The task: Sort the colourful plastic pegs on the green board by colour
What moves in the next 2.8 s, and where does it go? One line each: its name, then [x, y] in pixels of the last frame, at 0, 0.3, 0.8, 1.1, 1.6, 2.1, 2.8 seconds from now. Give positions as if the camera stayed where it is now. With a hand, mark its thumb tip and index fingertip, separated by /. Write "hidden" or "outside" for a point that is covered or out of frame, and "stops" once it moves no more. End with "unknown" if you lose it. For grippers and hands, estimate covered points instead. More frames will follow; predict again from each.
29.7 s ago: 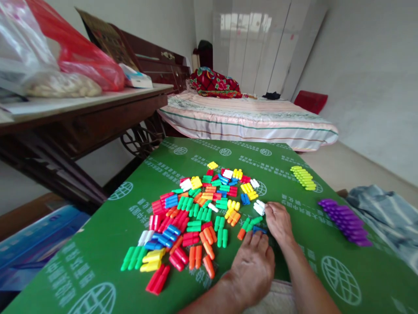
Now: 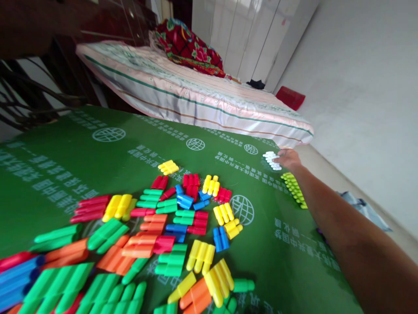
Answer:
right hand: [272, 161]/[277, 157] [274, 155]/[279, 157] [264, 170]/[264, 169] [223, 225]/[223, 204] [199, 252]/[204, 230] [246, 298]/[240, 271] outside

